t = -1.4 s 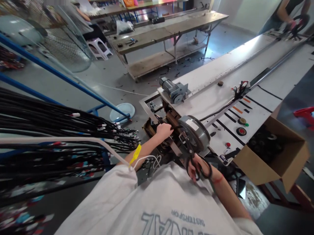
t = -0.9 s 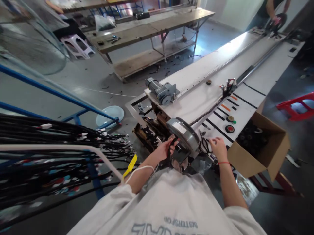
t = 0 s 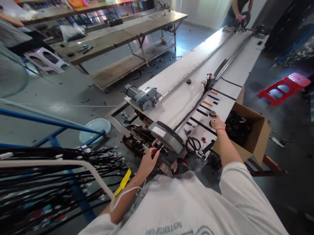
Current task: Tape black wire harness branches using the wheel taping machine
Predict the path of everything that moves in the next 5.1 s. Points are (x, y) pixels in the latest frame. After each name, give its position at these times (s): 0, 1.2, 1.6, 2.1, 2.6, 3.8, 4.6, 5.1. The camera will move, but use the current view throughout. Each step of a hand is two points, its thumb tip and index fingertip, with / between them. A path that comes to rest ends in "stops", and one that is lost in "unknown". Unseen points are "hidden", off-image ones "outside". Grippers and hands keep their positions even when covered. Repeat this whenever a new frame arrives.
black wire harness: (189, 116) (181, 116) (180, 116) (181, 117) (183, 115) stops
left hand: (158, 152)/(157, 151) (150, 148)/(151, 155) (152, 149)/(152, 155) (156, 151)/(156, 155) (151, 164)/(150, 171) (158, 156)/(156, 158) (144, 176)/(143, 178) (154, 159)/(153, 165)
right hand: (213, 120)/(217, 117) (156, 149)/(157, 146) (156, 149)/(156, 146) (155, 147)/(153, 149) (199, 136)/(207, 136) (205, 137)/(213, 141) stops

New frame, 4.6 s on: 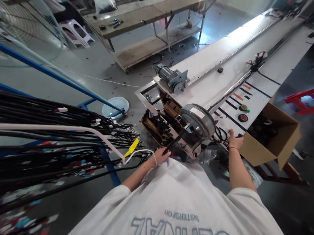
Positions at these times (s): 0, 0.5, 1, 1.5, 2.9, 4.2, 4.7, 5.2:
left hand: (171, 153)/(168, 155) (182, 140)/(179, 145) (185, 138)/(183, 141) (172, 147)/(170, 150) (181, 129)/(183, 130) (173, 151)/(171, 153) (176, 142)/(175, 148) (187, 137)/(183, 139)

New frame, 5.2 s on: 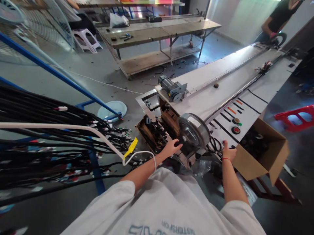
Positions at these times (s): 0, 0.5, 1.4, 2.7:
black wire harness: (217, 110) (218, 111) (217, 112) (224, 108)
left hand: (182, 145)/(179, 147) (165, 155)/(163, 159) (173, 156)/(171, 156) (184, 134)/(183, 140)
right hand: (225, 141)/(231, 148) (225, 141)/(232, 148) (225, 141)/(232, 148) (187, 108)/(186, 114)

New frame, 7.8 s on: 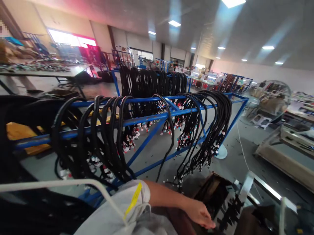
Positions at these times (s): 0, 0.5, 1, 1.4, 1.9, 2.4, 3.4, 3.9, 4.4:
black wire harness: hidden hidden (178, 118) (153, 129) (153, 129) (153, 129) hidden hidden hidden
black wire harness: (199, 114) (199, 114) (200, 115) (200, 116) (178, 146) (188, 152) outside outside outside

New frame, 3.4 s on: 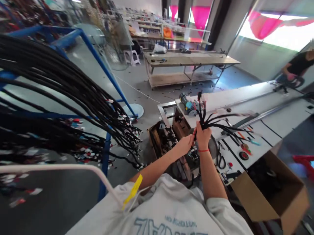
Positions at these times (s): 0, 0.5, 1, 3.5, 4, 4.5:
black wire harness: (196, 132) (179, 170) (193, 144) hidden hidden (204, 135)
dark metal sliding guide: (244, 121) (244, 121) (244, 121) (236, 128) (219, 136) (224, 132)
left hand: (197, 138)/(194, 144) (163, 165)/(158, 168) (185, 145)/(184, 149) unknown
right hand: (196, 122)/(197, 130) (189, 146)/(189, 153) (197, 145)/(196, 144) (235, 122)/(237, 122) (223, 127)/(224, 133) (240, 142)/(238, 140)

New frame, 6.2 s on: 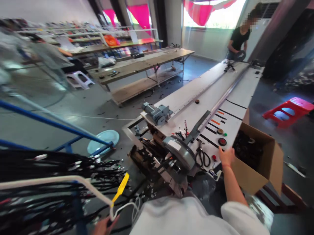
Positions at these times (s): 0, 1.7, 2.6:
black wire harness: hidden (177, 134) (185, 133)
right hand: (219, 146)/(227, 146) (216, 155)/(227, 158) (215, 154)/(227, 157)

